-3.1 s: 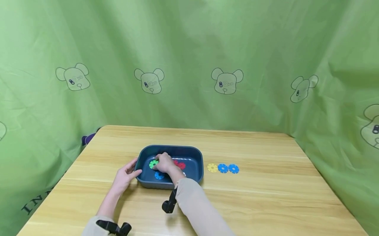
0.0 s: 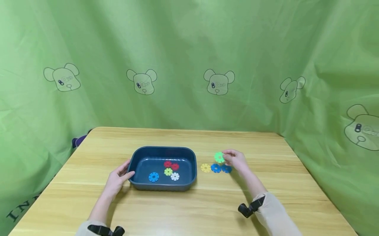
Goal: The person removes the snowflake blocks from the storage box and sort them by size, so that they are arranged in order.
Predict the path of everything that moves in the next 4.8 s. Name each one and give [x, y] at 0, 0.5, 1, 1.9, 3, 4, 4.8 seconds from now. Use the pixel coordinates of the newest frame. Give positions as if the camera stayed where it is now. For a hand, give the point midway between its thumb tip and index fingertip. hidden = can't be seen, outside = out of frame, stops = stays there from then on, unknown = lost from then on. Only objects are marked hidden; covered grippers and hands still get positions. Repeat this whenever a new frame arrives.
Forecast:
green snowflake block: [220, 157] [234, 163] [237, 167] stops
right hand: [231, 153] [246, 159] [248, 163] [249, 165] [238, 155] [198, 150] [165, 163]

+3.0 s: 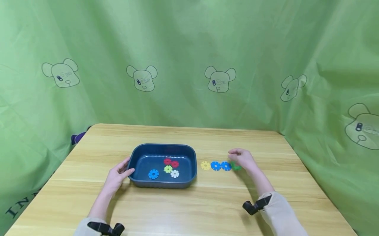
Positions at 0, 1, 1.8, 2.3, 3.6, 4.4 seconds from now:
blue snowflake block: [153, 174] [153, 174] [153, 174] [154, 174] [157, 167] [180, 157]
right hand: [238, 153] [198, 147] [165, 161] [163, 169] [169, 163] [192, 154]

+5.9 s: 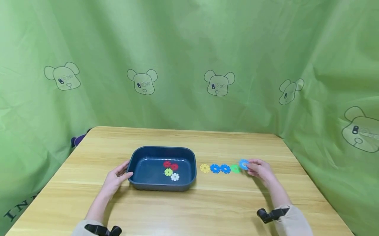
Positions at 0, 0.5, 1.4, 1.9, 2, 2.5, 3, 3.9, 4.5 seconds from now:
right hand: [254, 162] [259, 166] [257, 167] [258, 166] [258, 164] [245, 153] [226, 148] [184, 157] [182, 170]

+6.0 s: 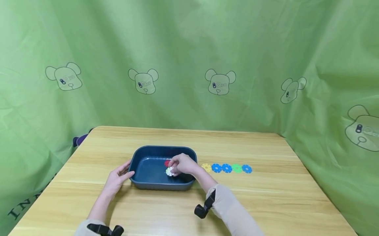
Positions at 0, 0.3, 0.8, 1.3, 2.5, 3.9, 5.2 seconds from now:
white snowflake block: [170, 171] [174, 167] [193, 162] [221, 160] [257, 166] [256, 169] [256, 169]
right hand: [180, 169] [183, 165] [203, 160] [230, 158] [267, 164] [265, 164] [208, 148]

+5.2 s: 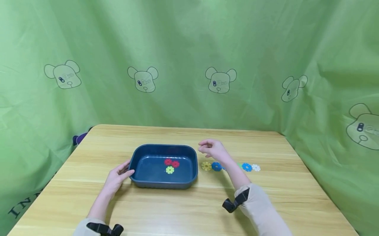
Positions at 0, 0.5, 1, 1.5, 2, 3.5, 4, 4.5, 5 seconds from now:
small yellow snowflake block: [170, 170] [170, 170] [170, 170] [170, 170] [170, 170] [179, 158] [207, 154] [233, 163] [251, 166]
right hand: [208, 147] [185, 155] [178, 164] [179, 168] [180, 170] [190, 155] [217, 152] [243, 160] [261, 163]

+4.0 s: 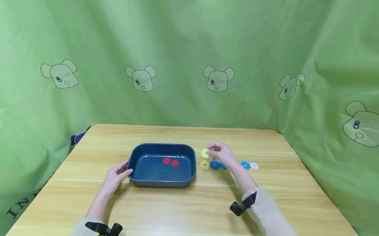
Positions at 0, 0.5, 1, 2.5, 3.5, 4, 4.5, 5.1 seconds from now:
small yellow snowflake block: [205, 153] [231, 161] [249, 164] [262, 165] stops
right hand: [216, 151] [241, 158] [259, 161] [273, 164] [257, 151] [225, 144] [195, 147] [183, 153]

